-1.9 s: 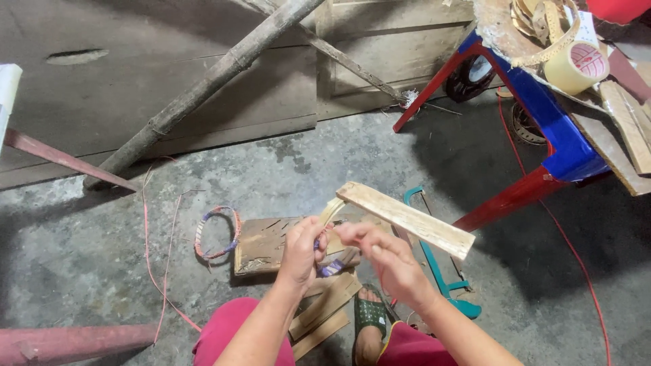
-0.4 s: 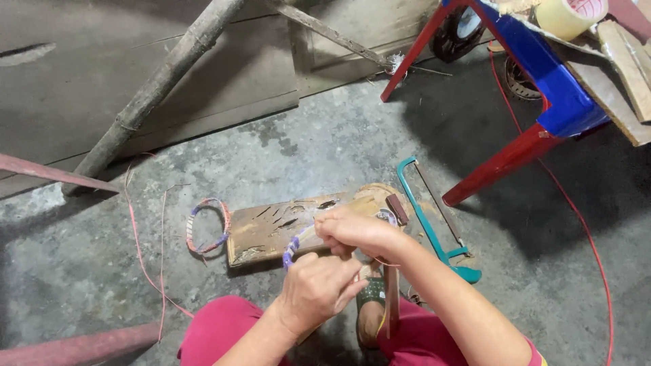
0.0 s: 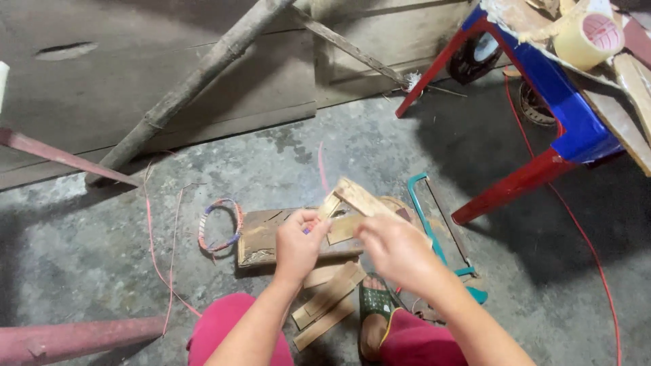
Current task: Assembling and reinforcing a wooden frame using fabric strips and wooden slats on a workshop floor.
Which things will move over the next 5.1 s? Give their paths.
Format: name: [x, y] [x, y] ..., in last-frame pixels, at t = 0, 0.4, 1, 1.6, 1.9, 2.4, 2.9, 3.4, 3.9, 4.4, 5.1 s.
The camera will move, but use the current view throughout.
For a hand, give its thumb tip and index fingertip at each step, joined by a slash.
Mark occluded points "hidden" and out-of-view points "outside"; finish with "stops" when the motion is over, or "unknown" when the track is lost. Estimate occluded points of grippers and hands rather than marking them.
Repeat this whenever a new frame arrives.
bamboo hoop with fabric bindings and attached slat: [341, 216] [346, 212] [354, 212] [355, 238] [357, 241] [350, 262] [337, 213] [346, 213] [352, 220] [338, 228] [333, 242]
left hand: [329, 224]/[322, 221] [323, 224]/[322, 222] [327, 233]/[326, 228] [350, 253]/[340, 258] [347, 256]/[339, 258] [366, 287]/[362, 282] [325, 231]/[322, 233] [331, 228]/[334, 246] [338, 250]/[333, 257] [346, 270]/[351, 266] [350, 260]/[344, 258]
right hand: [366, 236]/[355, 231] [354, 248]/[355, 253] [369, 256]/[364, 272] [367, 245]/[374, 263] [363, 253]/[367, 273] [335, 237]/[347, 251] [361, 229]/[350, 225] [362, 236]/[352, 253] [362, 232]/[367, 252] [358, 238]/[361, 257] [339, 223]/[342, 225]

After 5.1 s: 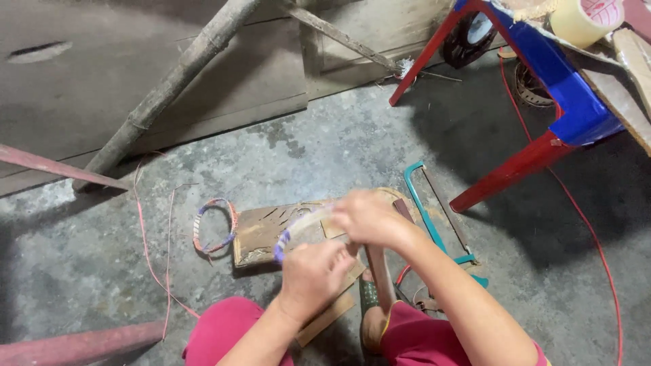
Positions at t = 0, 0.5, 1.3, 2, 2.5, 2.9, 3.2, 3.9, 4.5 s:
bamboo hoop with fabric bindings and attached slat: [331, 239] [339, 212] [346, 230] [337, 242] [338, 252] [340, 254] [337, 221] [344, 230] [350, 214]
left hand: [348, 257]/[342, 255] [316, 223]/[316, 221] [344, 255]/[346, 258] [351, 283]/[353, 281] [357, 281]/[352, 278] [349, 270]/[338, 266] [323, 235]/[318, 231] [329, 235]/[334, 231] [334, 241]/[341, 238]
right hand: [337, 220]/[340, 221] [346, 246]/[342, 224] [357, 230]/[350, 235] [347, 254]/[338, 250] [334, 247]/[333, 253] [330, 233]/[315, 229] [356, 272]/[343, 270] [342, 255]/[334, 258] [349, 250]/[346, 259]

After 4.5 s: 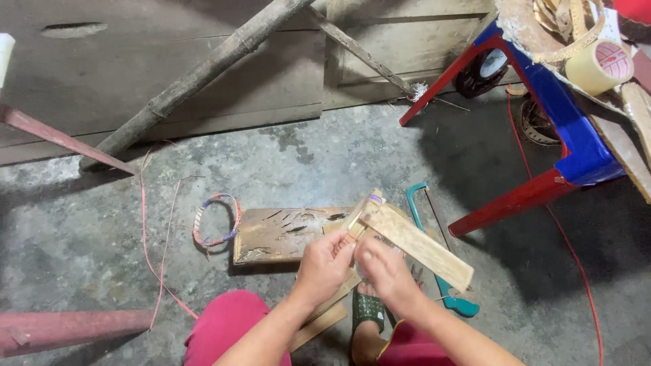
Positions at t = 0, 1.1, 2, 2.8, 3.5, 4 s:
bamboo hoop with fabric bindings and attached slat: [368, 224] [350, 213] [353, 213] [349, 219] [352, 227] [345, 233]
left hand: [350, 248]/[357, 247] [346, 239]/[352, 241] [352, 246]/[360, 247] [355, 256]/[362, 264] [354, 266]/[362, 269] [353, 271]/[359, 276]
right hand: [366, 258]/[361, 267] [361, 262]/[348, 256] [363, 265]/[353, 267] [375, 243]/[366, 236] [377, 250]/[368, 241] [375, 258]/[363, 250]

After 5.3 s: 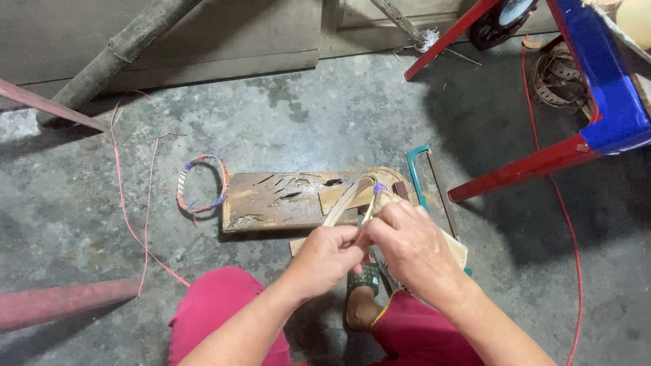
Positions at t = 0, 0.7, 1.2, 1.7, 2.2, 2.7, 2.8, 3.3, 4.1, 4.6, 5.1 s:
bamboo hoop with fabric bindings and attached slat: [358, 209] [359, 208] [358, 208] [350, 207] [337, 211] [324, 199] [323, 199] [327, 202] [334, 206] [338, 205] [337, 202]
left hand: [360, 254]/[373, 258] [363, 245]/[377, 242] [370, 248]/[376, 257] [362, 241]/[375, 244] [369, 252]/[379, 240] [362, 243]/[367, 230] [359, 242]/[367, 227] [361, 243]/[364, 230] [363, 247]/[360, 249] [370, 231]/[373, 247] [362, 224]/[361, 248]
right hand: [372, 240]/[369, 241] [396, 269]/[376, 255] [349, 239]/[363, 248] [371, 226]/[368, 230] [368, 240]/[355, 232] [385, 222]/[378, 215] [387, 222]/[378, 213] [384, 226]/[378, 218] [380, 231]/[374, 224] [371, 224]/[367, 226] [375, 224]/[368, 219]

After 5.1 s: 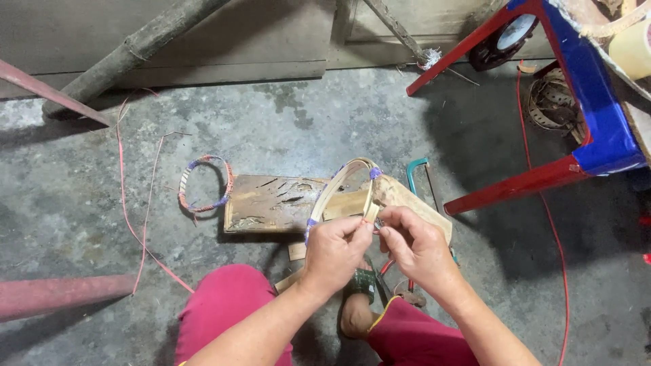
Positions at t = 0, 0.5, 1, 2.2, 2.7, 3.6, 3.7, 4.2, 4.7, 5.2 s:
bamboo hoop with fabric bindings and attached slat: [348, 203] [363, 202] [359, 200] [348, 207] stops
left hand: [372, 226]/[370, 250] [367, 212]/[371, 239] [352, 210]/[364, 207] [374, 243]/[378, 241] [372, 250]/[365, 258] [374, 242]/[386, 233] [372, 239]/[384, 229] [375, 246]/[383, 244] stops
right hand: [383, 227]/[376, 222] [381, 234]/[374, 236] [389, 233]/[385, 225] [395, 229]/[389, 219] [390, 236]/[385, 233] [406, 227]/[400, 212] [406, 233]/[405, 221] [390, 227]/[388, 223] [378, 236]/[377, 227] [389, 223]/[382, 216]

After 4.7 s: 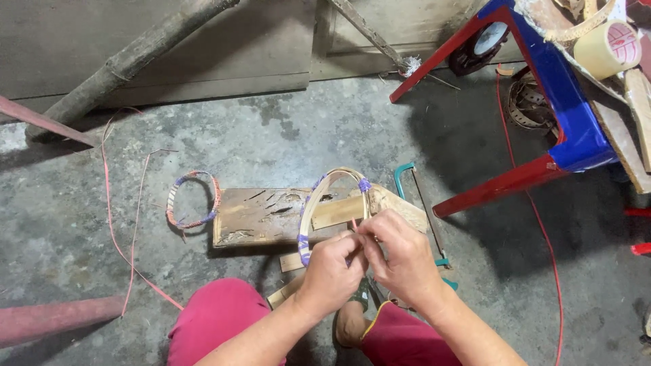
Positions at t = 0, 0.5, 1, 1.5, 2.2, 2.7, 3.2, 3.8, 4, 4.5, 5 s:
bamboo hoop with fabric bindings and attached slat: [339, 216] [336, 218] [357, 241] [349, 254] [360, 220] [349, 211] [308, 178] [319, 256] [320, 240] [308, 214] [293, 233]
wide flat wooden slat: [339, 211] [339, 211] [339, 211] [339, 211] [339, 211] [339, 211] [339, 211] [339, 211] [339, 211] [339, 211] [356, 235]
left hand: [365, 252]/[368, 250] [362, 251]/[366, 249] [352, 239]/[348, 264] [358, 256]/[349, 263] [339, 223]/[341, 233] [321, 243]/[317, 215] [290, 202]/[286, 199] [292, 218]/[300, 225] [294, 200]/[300, 208] [321, 231]/[299, 220] [299, 220]/[292, 221]
right hand: [364, 242]/[362, 234] [375, 230]/[367, 223] [370, 259]/[367, 217] [357, 254]/[365, 254] [397, 207]/[387, 190] [361, 227]/[366, 190] [403, 219]/[394, 201] [357, 269]/[355, 241] [360, 252]/[356, 236] [342, 247]/[330, 240] [384, 226]/[384, 225]

